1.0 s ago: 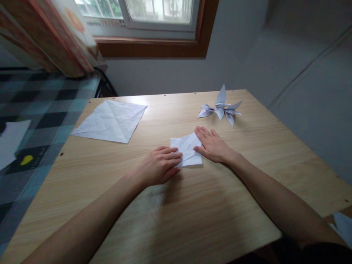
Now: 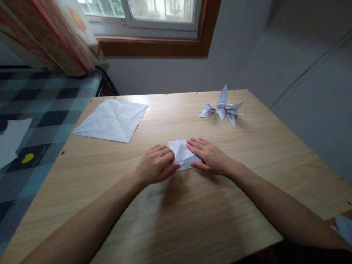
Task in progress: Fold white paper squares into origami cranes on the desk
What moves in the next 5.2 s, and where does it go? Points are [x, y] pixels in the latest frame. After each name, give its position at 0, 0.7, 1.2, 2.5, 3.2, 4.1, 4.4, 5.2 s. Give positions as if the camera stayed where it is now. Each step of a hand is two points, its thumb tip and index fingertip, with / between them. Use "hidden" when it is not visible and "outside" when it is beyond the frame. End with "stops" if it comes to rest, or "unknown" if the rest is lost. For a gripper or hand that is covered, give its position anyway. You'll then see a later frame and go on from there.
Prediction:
left hand: [180, 166]/[172, 166] [179, 163]/[184, 157] [181, 169]/[184, 155] [177, 159]/[173, 163] [178, 161]/[184, 148] [180, 162]/[176, 148] [178, 162]/[177, 149] [182, 167]/[177, 146]
right hand: [191, 162]/[185, 147] [186, 162]/[180, 147] [193, 152]/[191, 136] [187, 161]/[184, 156] [195, 149]/[189, 136] [191, 169]/[195, 169] [198, 166]/[198, 171] [196, 156]/[195, 159]

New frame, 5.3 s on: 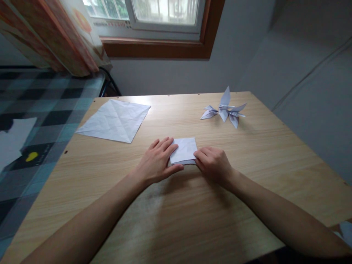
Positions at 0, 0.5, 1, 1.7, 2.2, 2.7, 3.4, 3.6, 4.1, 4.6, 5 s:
partly folded white origami paper: [183, 150] [184, 148] [184, 152] [183, 150] [183, 148] [182, 149] [181, 147] [178, 144] [175, 147] [180, 148] [186, 143]
left hand: [183, 167]/[179, 148] [180, 163]/[177, 140] [184, 171]/[183, 141] [174, 156]/[176, 153] [178, 157]/[175, 156] [177, 159]/[174, 158] [176, 155]/[176, 148] [174, 153]/[175, 131] [164, 143]/[162, 126] [180, 162]/[179, 162] [181, 161]/[180, 157]
right hand: [197, 156]/[198, 161] [194, 154]/[192, 158] [180, 172]/[176, 157] [185, 167]/[183, 161] [187, 157]/[193, 163] [186, 163]/[190, 165] [188, 157]/[190, 162] [188, 157]/[189, 160] [190, 162]/[184, 162] [182, 167]/[180, 160] [189, 161]/[183, 160]

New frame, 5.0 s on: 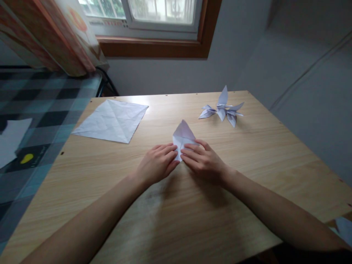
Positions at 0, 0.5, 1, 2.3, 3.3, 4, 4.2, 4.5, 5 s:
partly folded white origami paper: [184, 142] [189, 143] [190, 142] [190, 143] [182, 153] [183, 153] [184, 154] [185, 157] [180, 164]
left hand: [179, 161]/[178, 157] [175, 161]/[180, 161] [174, 162]/[181, 161] [178, 169]/[182, 163] [176, 161]/[182, 149] [180, 175]/[180, 149] [181, 172]/[178, 151] [181, 170]/[176, 155] [173, 155]/[170, 157]
right hand: [186, 161]/[181, 159] [192, 152]/[191, 156] [191, 147]/[185, 136] [201, 137]/[205, 125] [188, 157]/[182, 153] [197, 145]/[193, 138] [195, 147]/[192, 139] [196, 149]/[188, 143] [189, 156]/[190, 156]

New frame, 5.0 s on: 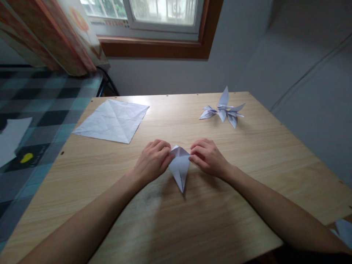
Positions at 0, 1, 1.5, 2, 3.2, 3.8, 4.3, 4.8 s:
partly folded white origami paper: [180, 164] [195, 169] [183, 155] [183, 154] [179, 160] stops
left hand: [174, 155]/[171, 158] [170, 153]/[171, 149] [176, 153]/[177, 152] [174, 153]/[174, 146] [172, 157]/[179, 153] [174, 160]/[175, 154] [175, 166]/[180, 161] [178, 163]/[172, 166]
right hand: [190, 156]/[191, 157] [203, 162]/[199, 161] [194, 156]/[187, 157] [191, 150]/[189, 140] [187, 167]/[178, 166] [192, 163]/[189, 166] [185, 169]/[182, 170] [183, 166]/[186, 168]

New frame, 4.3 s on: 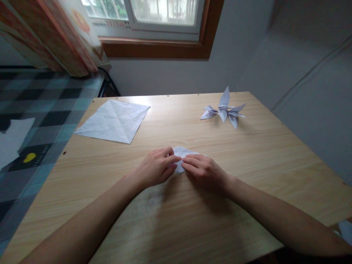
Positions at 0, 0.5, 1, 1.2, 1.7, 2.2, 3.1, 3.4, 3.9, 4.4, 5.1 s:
left hand: [176, 166]/[181, 161] [179, 163]/[173, 166] [176, 159]/[176, 161] [175, 159]/[178, 159] [176, 161]/[179, 161] [176, 163]/[181, 162] [181, 174]/[186, 161] [178, 164]/[184, 161] [177, 157]/[180, 157] [178, 162]/[181, 159] [174, 152]/[171, 151]
right hand: [186, 169]/[183, 170] [184, 166]/[187, 168] [184, 167]/[180, 168] [189, 165]/[190, 171] [188, 159]/[181, 156] [186, 163]/[184, 165] [188, 166]/[187, 166] [189, 165]/[182, 162] [188, 165]/[179, 161] [190, 156]/[190, 159] [189, 151]/[196, 155]

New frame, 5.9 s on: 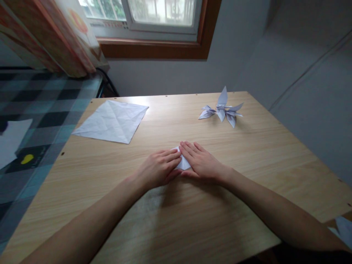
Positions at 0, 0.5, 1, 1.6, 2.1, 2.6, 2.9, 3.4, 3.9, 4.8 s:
partly folded white origami paper: [182, 159] [181, 154] [181, 153] [183, 154] [183, 156] [181, 154] [182, 156] [176, 148] [173, 146] [162, 142]
left hand: [182, 170]/[182, 162] [179, 163]/[173, 163] [176, 162]/[182, 160] [178, 165]/[181, 161] [177, 164]/[181, 161] [174, 159]/[177, 158] [172, 154]/[172, 156] [171, 147]/[163, 141] [173, 149]/[162, 145] [170, 149]/[174, 148]
right hand: [179, 175]/[179, 149] [185, 170]/[184, 160] [187, 156]/[185, 158] [193, 154]/[188, 154] [189, 158]/[182, 156] [185, 157]/[188, 162] [184, 155]/[183, 149] [176, 146]/[177, 145] [174, 147]/[180, 147] [174, 158]/[165, 159]

